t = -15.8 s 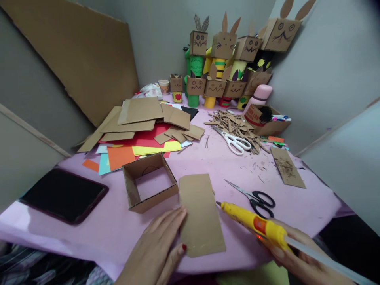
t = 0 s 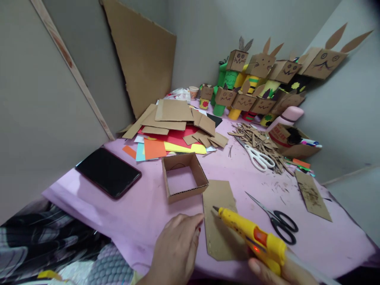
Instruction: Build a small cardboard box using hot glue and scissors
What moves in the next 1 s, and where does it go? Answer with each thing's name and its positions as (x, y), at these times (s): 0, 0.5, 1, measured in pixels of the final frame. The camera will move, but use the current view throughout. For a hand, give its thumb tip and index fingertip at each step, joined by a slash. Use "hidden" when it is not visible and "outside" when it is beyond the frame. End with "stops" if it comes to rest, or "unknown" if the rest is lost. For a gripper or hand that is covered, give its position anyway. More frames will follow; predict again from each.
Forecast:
yellow hot glue gun: hidden (260, 223) (253, 231)

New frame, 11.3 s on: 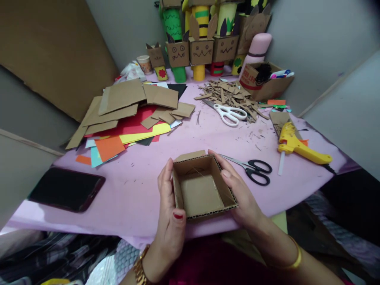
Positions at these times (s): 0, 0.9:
left hand: (172, 214)/(168, 163) (164, 217)/(166, 163)

